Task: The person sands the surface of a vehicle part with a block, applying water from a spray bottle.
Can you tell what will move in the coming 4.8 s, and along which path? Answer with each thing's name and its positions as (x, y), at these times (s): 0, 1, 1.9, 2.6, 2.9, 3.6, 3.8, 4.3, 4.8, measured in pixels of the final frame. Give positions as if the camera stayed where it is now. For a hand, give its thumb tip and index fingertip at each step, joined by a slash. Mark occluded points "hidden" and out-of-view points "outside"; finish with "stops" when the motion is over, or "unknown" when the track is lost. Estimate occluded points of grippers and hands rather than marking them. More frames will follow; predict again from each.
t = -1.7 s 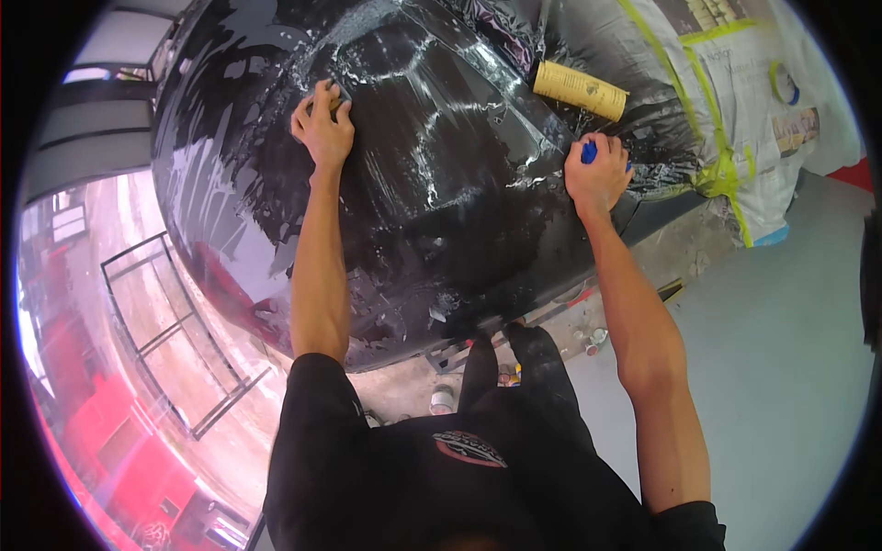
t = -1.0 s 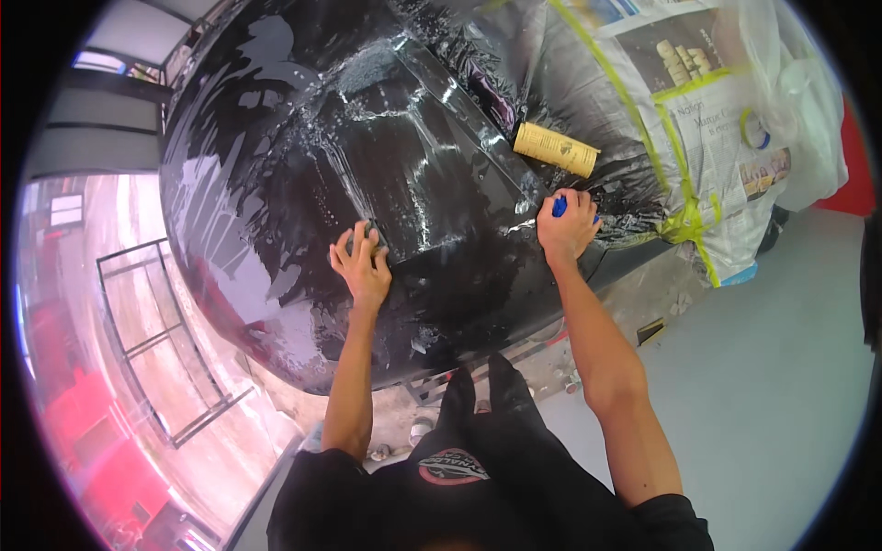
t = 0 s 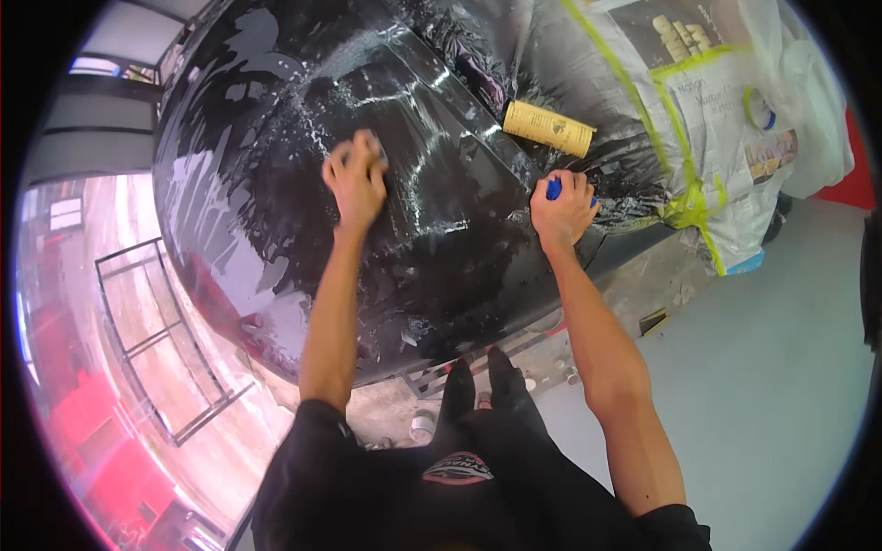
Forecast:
blue cloth: (555, 189) (531, 188) (546, 188) (534, 184) (549, 194) (547, 188) (558, 191) (563, 176) (414, 182)
gray and yellow sandpaper pad: (368, 147) (380, 157) (407, 140) (346, 129) (399, 214) (355, 162) (396, 216) (303, 280) (307, 317)
left hand: (379, 168)/(375, 146) (397, 160)/(386, 136) (405, 145)/(399, 126) (368, 141)/(358, 122) (409, 211)/(399, 182) (379, 178)/(364, 151) (408, 221)/(400, 200) (310, 276)/(295, 270) (312, 311)/(295, 309)
right hand: (544, 175)/(552, 173) (531, 180)/(545, 176) (530, 174)/(544, 172) (531, 175)/(542, 172) (541, 184)/(550, 181) (541, 178)/(550, 174) (548, 179)/(556, 176) (548, 172)/(559, 161) (400, 188)/(394, 159)

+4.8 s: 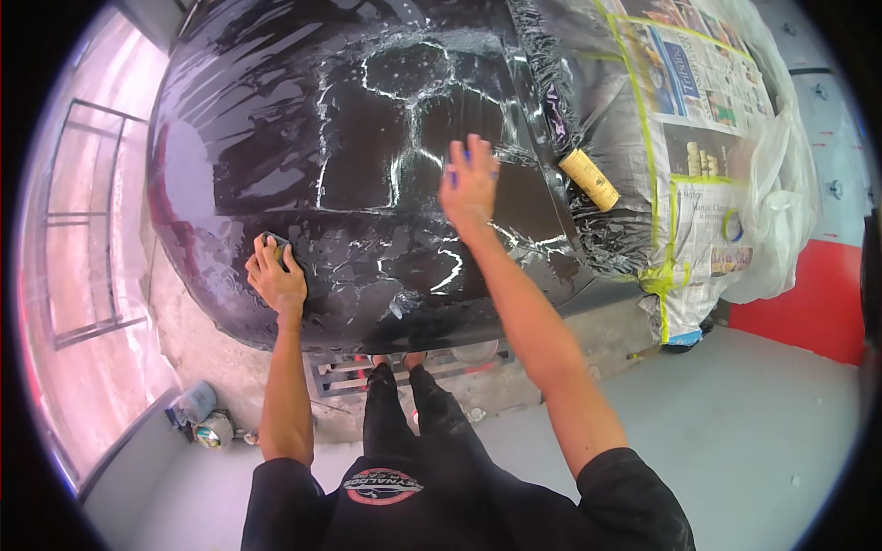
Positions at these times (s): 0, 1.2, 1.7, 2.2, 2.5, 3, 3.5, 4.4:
blue cloth: (460, 168) (313, 168) (481, 88) (403, 155) (471, 58) (274, 181) (467, 172) (520, 220)
gray and yellow sandpaper pad: (276, 249) (294, 236) (287, 238) stops
left hand: (285, 245)/(267, 235) (305, 234)/(289, 225) (304, 242)/(284, 231) stops
right hand: (445, 167)/(454, 140) (307, 184)/(303, 161) (467, 83)/(478, 68) (401, 153)/(393, 134) (455, 55)/(470, 41) (281, 194)/(268, 178) (453, 162)/(462, 145) (502, 204)/(516, 187)

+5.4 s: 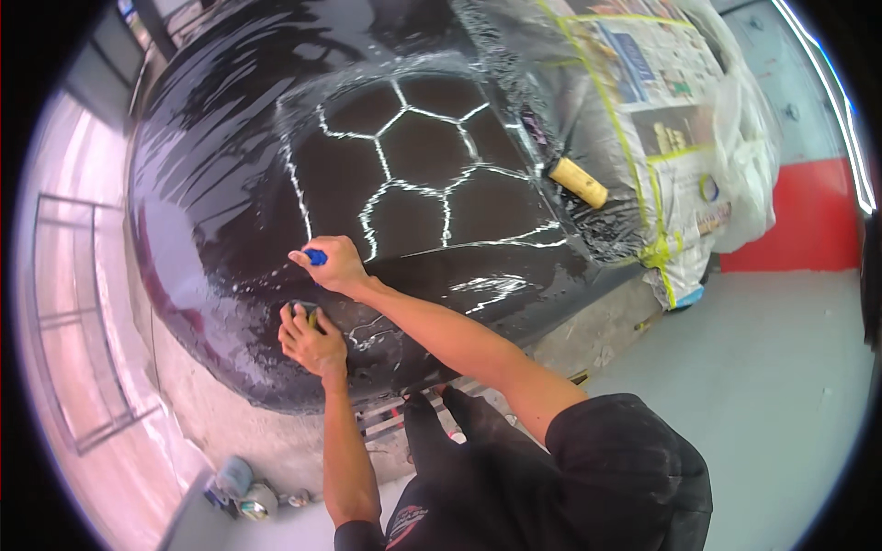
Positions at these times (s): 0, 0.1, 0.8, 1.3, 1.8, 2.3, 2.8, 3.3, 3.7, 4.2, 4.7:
blue cloth: (316, 258) (345, 244) (495, 257) (538, 259) (520, 246) (509, 250) (511, 257) (504, 257) (494, 247) (472, 153) (382, 174)
gray and yellow sandpaper pad: (303, 313) (308, 312) (463, 248) (482, 241) (541, 265) (584, 284) (573, 198) (743, 159) (696, 184) (533, 202) (525, 200)
pink sanding block: hidden hidden (458, 284) (469, 218) (465, 252) stops
yellow sandpaper roll: (579, 182) (579, 182) (579, 182) (579, 182) (579, 182) (579, 182) (574, 179) (761, 148) (738, 154) stops
left hand: (318, 308)/(299, 304) (319, 304)/(300, 300) (446, 229)/(439, 227) (468, 221)/(463, 218) (525, 264)/(523, 259) (540, 277)/(539, 241) (519, 257)/(520, 241) (512, 257)/(512, 240) (501, 244)/(500, 231) (489, 135)/(482, 143) (389, 167)/(380, 161)
right hand: (290, 255)/(300, 255) (317, 230)/(331, 245) (485, 247)/(486, 232) (478, 250)/(487, 215) (539, 279)/(548, 254) (573, 277)/(568, 279) (578, 194)/(571, 193) (739, 153)/(742, 147) (693, 185)/(690, 175) (533, 219)/(544, 188) (522, 211)/(529, 177)

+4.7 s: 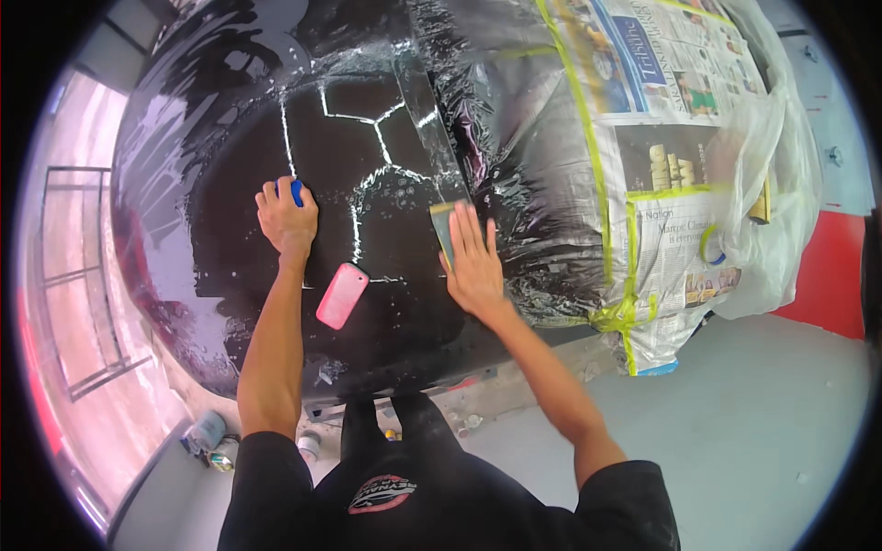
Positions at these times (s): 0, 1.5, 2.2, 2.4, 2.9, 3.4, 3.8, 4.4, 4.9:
blue cloth: (294, 191) (315, 185) (310, 189) (303, 194) (298, 199) (299, 197) (299, 198) (328, 179) (318, 187)
gray and yellow sandpaper pad: (445, 229) (427, 91) (427, 120) (422, 146) (432, 182) (425, 148) (431, 169) (447, 65) (437, 80)
left hand: (300, 184)/(291, 178) (319, 178)/(310, 170) (315, 181)/(307, 173) (303, 191)/(293, 183) (305, 189)/(297, 182) (308, 188)/(300, 179) (305, 189)/(298, 182) (325, 178)/(316, 170) (323, 182)/(314, 174)
right hand: (441, 241)/(453, 201) (419, 122)/(432, 87) (422, 144)/(436, 106) (418, 170)/(431, 131) (420, 189)/(442, 150) (416, 156)/(438, 118) (418, 180)/(441, 142) (420, 97)/(449, 68) (420, 104)/(444, 74)

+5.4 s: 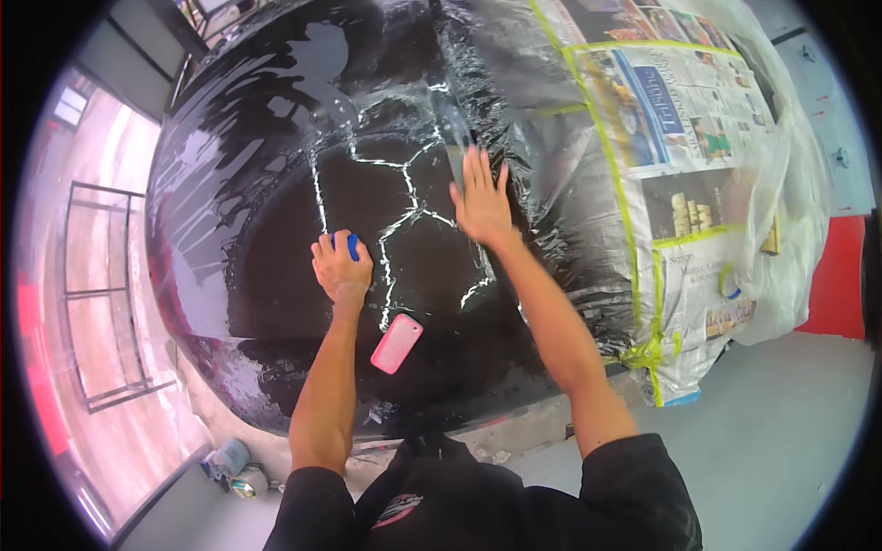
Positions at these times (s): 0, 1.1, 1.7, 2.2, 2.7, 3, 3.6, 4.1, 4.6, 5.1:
blue cloth: (350, 245) (332, 253) (347, 245) (356, 241) (359, 238) (346, 248) (345, 243) (340, 241) (343, 245) (342, 248)
gray and yellow sandpaper pad: (462, 164) (478, 280) (459, 202) (462, 167) (470, 155) (492, 304) (476, 262) (475, 271) (477, 254) (483, 260)
left hand: (352, 241)/(343, 233) (335, 247)/(327, 240) (349, 237)/(340, 229) (353, 236)/(345, 228) (355, 234)/(347, 226) (346, 241)/(338, 233) (342, 233)/(334, 227) (338, 232)/(328, 225) (341, 234)/(332, 226) (345, 239)/(335, 230)
right hand: (450, 197)/(468, 161) (466, 288)/(482, 248) (455, 224)/(470, 187) (453, 194)/(466, 159) (454, 185)/(475, 152) (476, 314)/(502, 279) (463, 291)/(495, 257) (467, 302)/(495, 262) (477, 289)/(497, 250) (480, 285)/(499, 246)

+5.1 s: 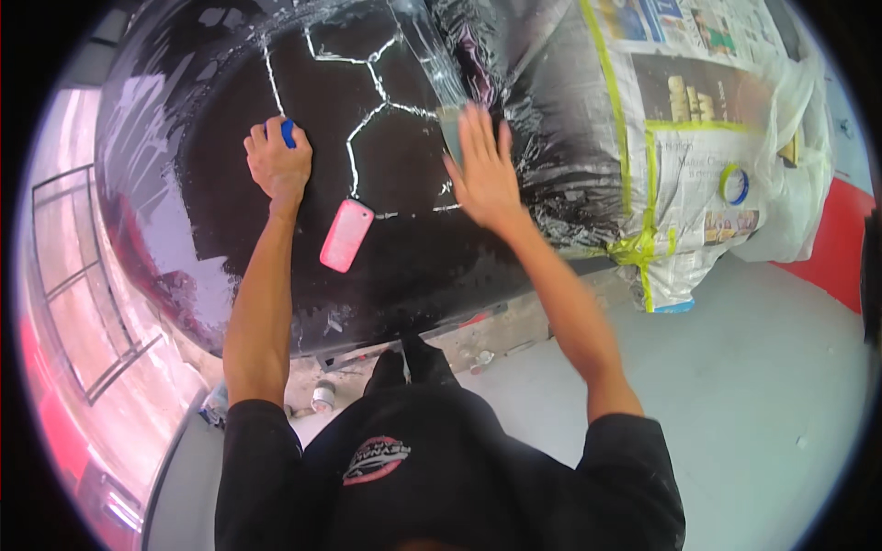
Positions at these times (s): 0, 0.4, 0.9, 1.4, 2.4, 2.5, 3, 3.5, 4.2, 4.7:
gray and yellow sandpaper pad: (455, 132) (449, 94) (476, 266) (441, 293) (488, 167) (499, 202) (465, 135) (446, 127) (483, 173) (457, 100)
left hand: (295, 125)/(283, 117) (297, 116)/(288, 109) (307, 123)/(279, 102) (450, 280)/(457, 270) (508, 179)/(477, 144) (513, 205)/(487, 169) (496, 159)/(459, 128) (456, 145)/(444, 119) (504, 175)/(468, 149) (460, 112)/(445, 80)
right hand: (452, 161)/(474, 117) (437, 120)/(465, 79) (485, 272)/(467, 265) (455, 277)/(457, 279) (556, 215)/(557, 222) (556, 216)/(558, 223) (541, 215)/(542, 220) (678, 115)/(679, 110) (740, 77)/(750, 58) (751, 79)/(759, 64)

